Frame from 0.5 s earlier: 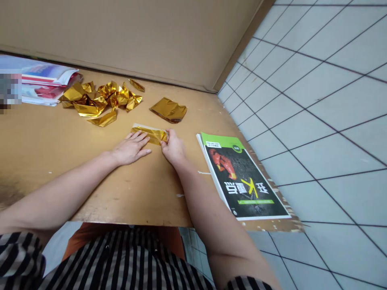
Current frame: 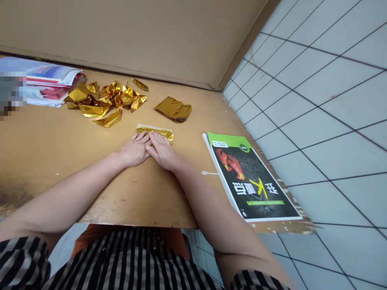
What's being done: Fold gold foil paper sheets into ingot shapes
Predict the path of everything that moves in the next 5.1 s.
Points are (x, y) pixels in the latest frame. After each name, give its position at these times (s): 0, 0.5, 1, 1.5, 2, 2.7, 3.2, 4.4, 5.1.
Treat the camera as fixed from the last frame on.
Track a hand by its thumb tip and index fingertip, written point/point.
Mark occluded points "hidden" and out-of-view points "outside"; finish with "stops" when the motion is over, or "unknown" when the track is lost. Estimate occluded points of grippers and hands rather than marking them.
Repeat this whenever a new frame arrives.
left hand: (154, 150)/(157, 137) (154, 146)/(148, 131) (153, 145)/(148, 129) (148, 143)/(147, 129) (153, 145)/(146, 129) stops
right hand: (143, 145)/(145, 133) (156, 142)/(159, 132) (157, 143)/(159, 133) (137, 139)/(139, 128) (154, 137)/(156, 129) (158, 137)/(157, 128) (141, 139)/(142, 129) (157, 135)/(158, 125) (160, 136)/(160, 128)

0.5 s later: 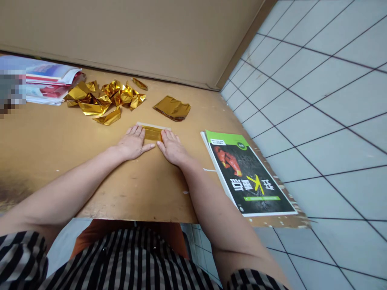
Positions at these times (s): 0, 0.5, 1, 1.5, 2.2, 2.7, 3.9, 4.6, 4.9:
left hand: (154, 144)/(147, 130) (152, 143)/(148, 128) (148, 141)/(147, 128) (152, 143)/(145, 128) (155, 143)/(150, 128) (149, 142)/(147, 128) (151, 142)/(147, 128) (152, 142)/(148, 127) (158, 144)/(156, 130)
right hand: (155, 140)/(158, 131) (156, 141)/(158, 131) (137, 136)/(139, 126) (153, 135)/(155, 127) (157, 135)/(157, 127) (141, 137)/(142, 127) (156, 133)/(157, 123) (159, 135)/(159, 126) (160, 135)/(160, 127)

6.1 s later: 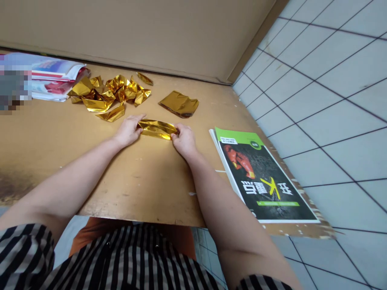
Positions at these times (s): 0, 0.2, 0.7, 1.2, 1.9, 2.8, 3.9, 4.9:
left hand: (140, 129)/(146, 116) (138, 129)/(145, 127) (140, 135)/(142, 138) (156, 146)/(154, 144) (155, 144)/(153, 142) (146, 147)/(144, 132) (162, 151)/(162, 137) (148, 144)/(148, 133)
right hand: (172, 135)/(167, 130) (172, 134)/(168, 134) (176, 138)/(167, 138) (176, 139)/(167, 140) (162, 143)/(165, 132) (157, 142)/(162, 130) (162, 148)/(164, 137) (153, 143)/(152, 135)

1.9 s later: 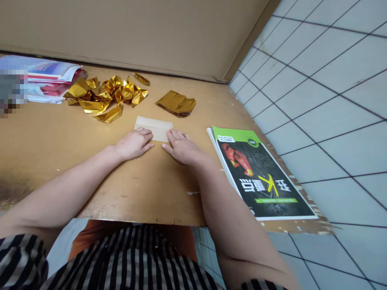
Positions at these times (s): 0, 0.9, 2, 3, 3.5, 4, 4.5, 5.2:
left hand: (153, 144)/(151, 142) (144, 147)/(142, 132) (160, 151)/(159, 137) (146, 144)/(145, 134) (146, 134)/(143, 137) (146, 130)/(146, 118) (147, 130)/(148, 114) (149, 136)/(148, 132)
right hand: (160, 143)/(162, 132) (155, 142)/(159, 130) (160, 148)/(162, 137) (150, 144)/(150, 135) (167, 138)/(166, 142) (167, 130)/(167, 117) (168, 130)/(165, 122) (167, 138)/(162, 136)

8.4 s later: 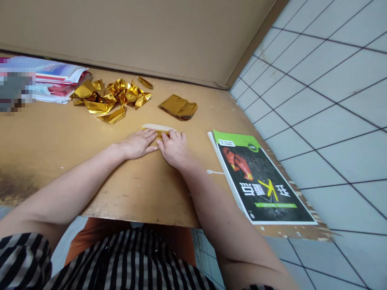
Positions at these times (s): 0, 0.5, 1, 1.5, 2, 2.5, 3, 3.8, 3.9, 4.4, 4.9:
left hand: (157, 148)/(159, 134) (156, 149)/(155, 134) (153, 143)/(151, 132) (149, 139)/(150, 137) (144, 135)/(148, 135) (146, 135)/(149, 137) (147, 132)/(152, 129) (146, 132)/(152, 128) (147, 132)/(151, 129) (143, 130)/(146, 129) (148, 136)/(149, 138)
right hand: (156, 139)/(159, 135) (160, 144)/(164, 134) (160, 146)/(168, 135) (159, 141)/(165, 131) (156, 143)/(159, 134) (158, 142)/(157, 136) (152, 146)/(148, 138) unknown

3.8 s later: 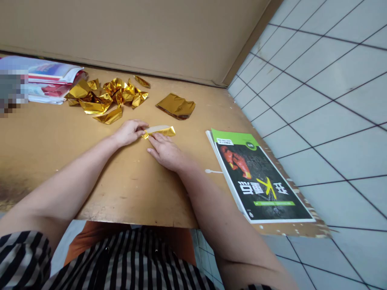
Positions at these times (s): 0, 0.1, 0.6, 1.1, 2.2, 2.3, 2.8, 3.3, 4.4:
left hand: (143, 132)/(149, 128) (144, 132)/(148, 128) (140, 130)/(143, 129) (146, 136)/(146, 137) (153, 140)/(143, 134) (153, 139)/(144, 134) (153, 140)/(147, 134) stops

